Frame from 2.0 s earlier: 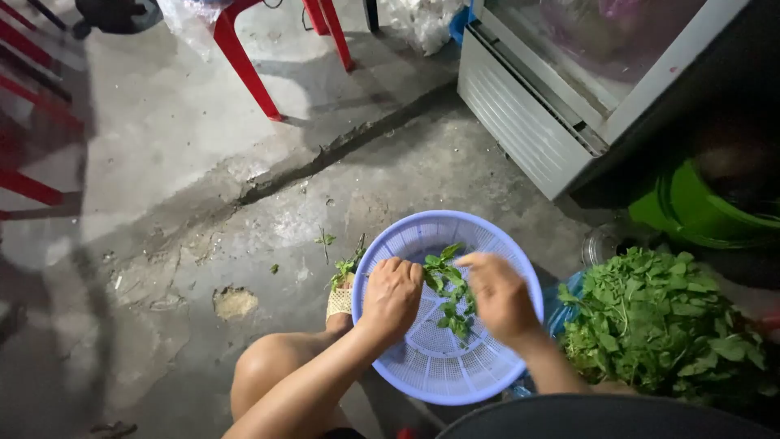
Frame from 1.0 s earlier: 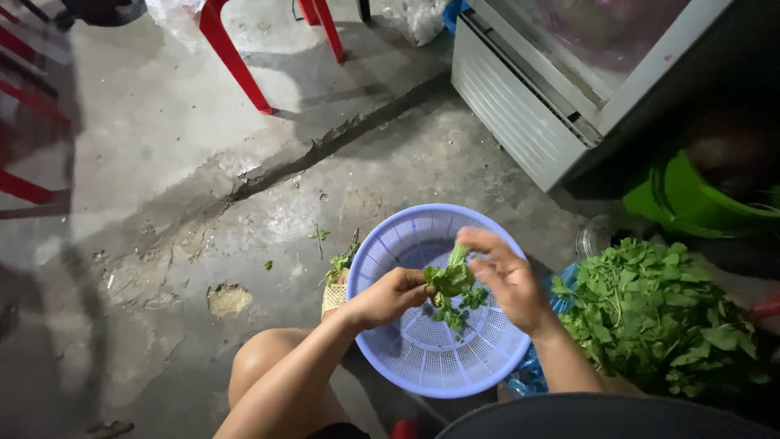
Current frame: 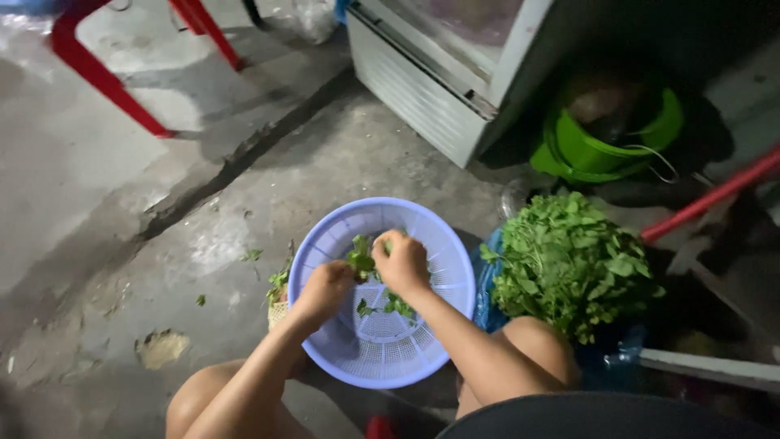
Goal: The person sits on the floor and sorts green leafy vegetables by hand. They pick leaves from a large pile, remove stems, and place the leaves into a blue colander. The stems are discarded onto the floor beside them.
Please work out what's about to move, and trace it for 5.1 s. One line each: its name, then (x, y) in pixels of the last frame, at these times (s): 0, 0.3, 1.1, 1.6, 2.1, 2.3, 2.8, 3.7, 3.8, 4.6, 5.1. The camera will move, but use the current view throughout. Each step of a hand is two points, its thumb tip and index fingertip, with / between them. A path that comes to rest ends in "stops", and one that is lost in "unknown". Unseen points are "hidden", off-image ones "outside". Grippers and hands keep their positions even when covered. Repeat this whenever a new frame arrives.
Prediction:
short leafy herb sprig: (360, 259) (272, 247) hidden hidden hidden hidden hidden hidden hidden hidden hidden
long leafy herb sprig: hidden hidden hidden hidden hidden (599, 262) (609, 221) (372, 221) (382, 228) (382, 229) (371, 223)
left hand: (349, 279)/(356, 280) (263, 263)/(273, 261) (320, 258)/(312, 249) (330, 261)/(321, 250) (347, 263)/(344, 251) (350, 262)/(348, 251) (357, 266)/(354, 257) (354, 260)/(362, 276) (353, 270)/(362, 290) (355, 255)/(364, 273) (350, 254)/(359, 273)
right hand: (378, 244)/(380, 245) (391, 261)/(390, 245) (544, 320)/(580, 324) (539, 318)/(545, 316) (572, 304)/(580, 293) (577, 302)/(599, 284) (585, 289)/(595, 282) (407, 212)/(390, 205) (410, 212)/(400, 207) (415, 217)/(420, 222) (413, 243)/(414, 224)

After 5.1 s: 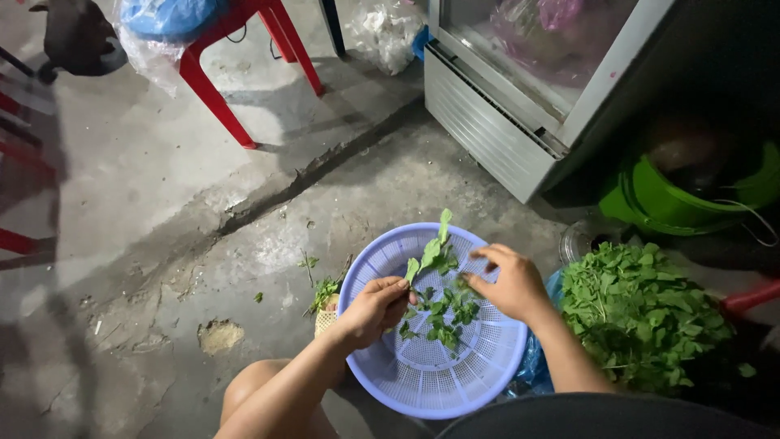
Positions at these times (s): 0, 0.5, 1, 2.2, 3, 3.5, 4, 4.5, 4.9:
long leafy herb sprig: (430, 252) (445, 272) (450, 271) (449, 265) (417, 263) hidden hidden hidden hidden
left hand: (406, 280)/(413, 299) (422, 289)/(426, 313) (431, 289)/(436, 309) (425, 283)/(420, 288) (399, 286)/(412, 278) (317, 255)/(309, 239) (359, 274)/(356, 263) (373, 288)/(371, 275) (381, 288)/(379, 273)
right hand: (469, 277)/(472, 258) (466, 269)/(451, 256) (478, 262)/(475, 260) (463, 262)/(459, 255) (439, 278)/(435, 276) (449, 286)/(450, 275) (695, 348)/(693, 350) (614, 352)/(641, 371) (646, 355)/(653, 365)

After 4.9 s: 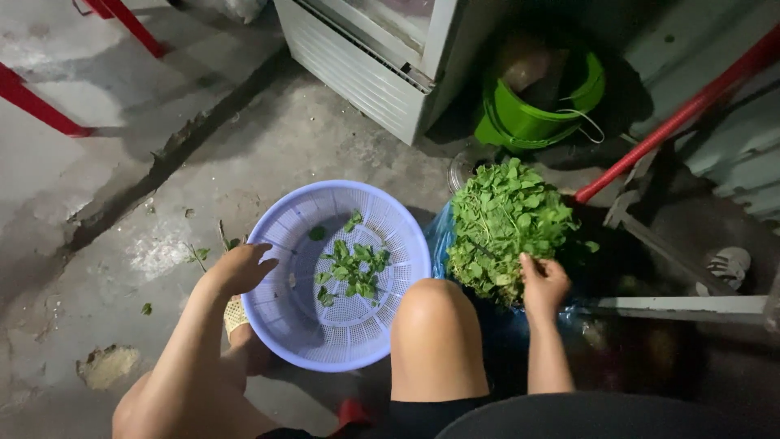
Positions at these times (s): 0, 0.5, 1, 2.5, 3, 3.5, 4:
thin branching herb sprig: hidden hidden hidden (349, 190) (284, 211) (309, 215) (329, 229)
left hand: (274, 261)/(271, 247) (296, 261)/(294, 249) (301, 260)/(297, 251) (368, 230)/(380, 240) (294, 240)/(310, 252) (306, 249)/(313, 262) (305, 264)/(295, 275)
right hand: (522, 255)/(528, 262) (529, 278)/(518, 289) (509, 265)/(518, 278) (360, 263)/(360, 257) (301, 272)/(306, 276) (338, 236)/(334, 243) (362, 212)/(353, 207)

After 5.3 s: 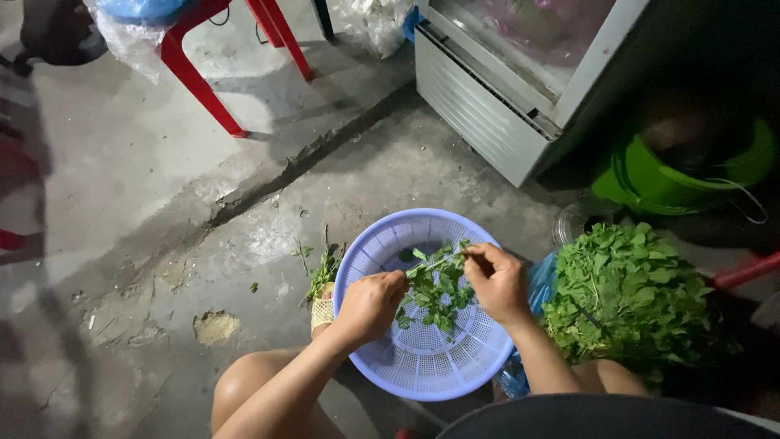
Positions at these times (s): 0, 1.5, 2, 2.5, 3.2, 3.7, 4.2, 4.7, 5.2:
thin branching herb sprig: (439, 263) (431, 285) (431, 283) (391, 264) hidden hidden hidden hidden hidden
bunch of mint sprigs: hidden hidden hidden hidden hidden hidden hidden (686, 333) (660, 318)
left hand: (404, 287)/(395, 296) (409, 302)/(408, 307) (422, 292)/(416, 308) (374, 286)/(377, 290) (353, 269)/(352, 250) (379, 284)/(372, 269) (385, 285)/(379, 269) (558, 308)/(562, 301) (618, 350)/(613, 339)
right hand: (467, 259)/(465, 251) (447, 291)/(437, 254) (444, 276)/(442, 272) (469, 257)/(468, 262) (635, 306)/(623, 304) (615, 339)/(623, 361) (641, 362)/(641, 364) (627, 349)/(636, 362) (620, 337)/(622, 353)

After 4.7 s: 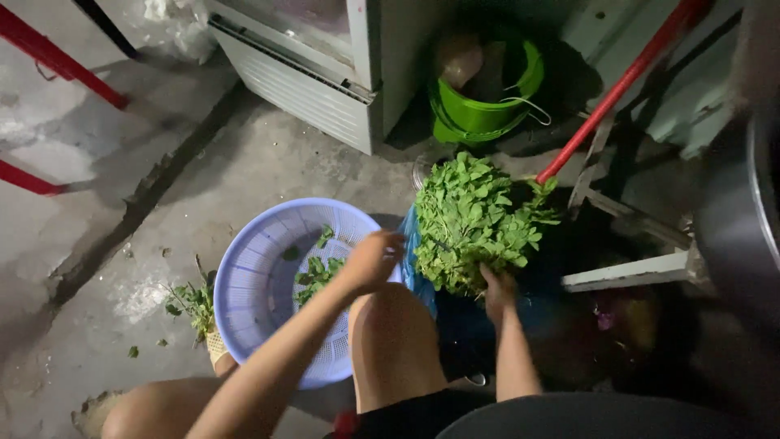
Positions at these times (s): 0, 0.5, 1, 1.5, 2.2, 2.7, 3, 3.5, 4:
bunch of mint sprigs: (514, 232) (490, 228) (477, 208) (466, 199) (398, 162) (323, 179) (246, 184) (235, 204) (231, 193)
left hand: (402, 253)/(406, 246) (474, 267)/(469, 259) (468, 255)/(464, 246) (474, 233)/(473, 225) (401, 201)/(403, 194) (325, 219)/(311, 231) (252, 241)/(248, 252) (243, 243)/(237, 251) (242, 247)/(237, 255)
right hand: (477, 264)/(493, 271) (463, 257)/(469, 269) (488, 250)/(496, 245) (489, 250)/(490, 252) (478, 241)/(492, 250) (464, 226)/(467, 206) (295, 247)/(277, 244) (276, 243)/(271, 250) (288, 214)/(272, 217)

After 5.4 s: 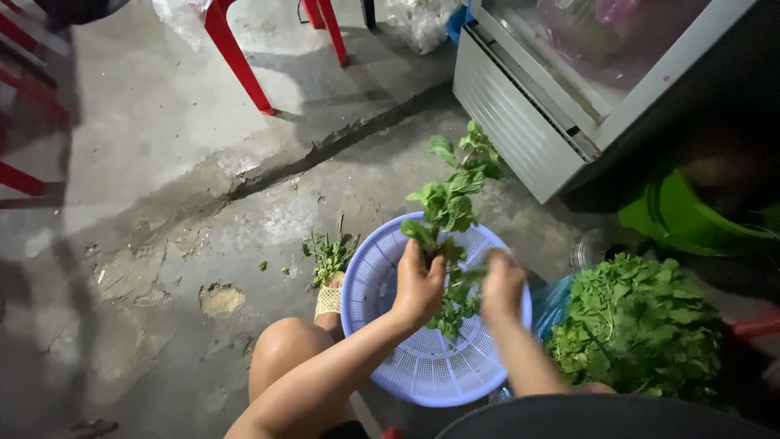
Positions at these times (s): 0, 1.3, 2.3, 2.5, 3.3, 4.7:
bunch of mint sprigs: (451, 198) (466, 235) (479, 261) (479, 263) (478, 285) (445, 296)
left hand: (434, 258)/(431, 241) (421, 274)/(412, 262) (438, 289)/(427, 292) (445, 287)/(434, 293) (449, 298)/(437, 308) (432, 303)/(426, 308)
right hand: (492, 258)/(480, 262) (534, 250)/(531, 243) (602, 233)/(584, 234) (543, 254)/(539, 240) (515, 274)/(503, 263) (433, 291)/(432, 287)

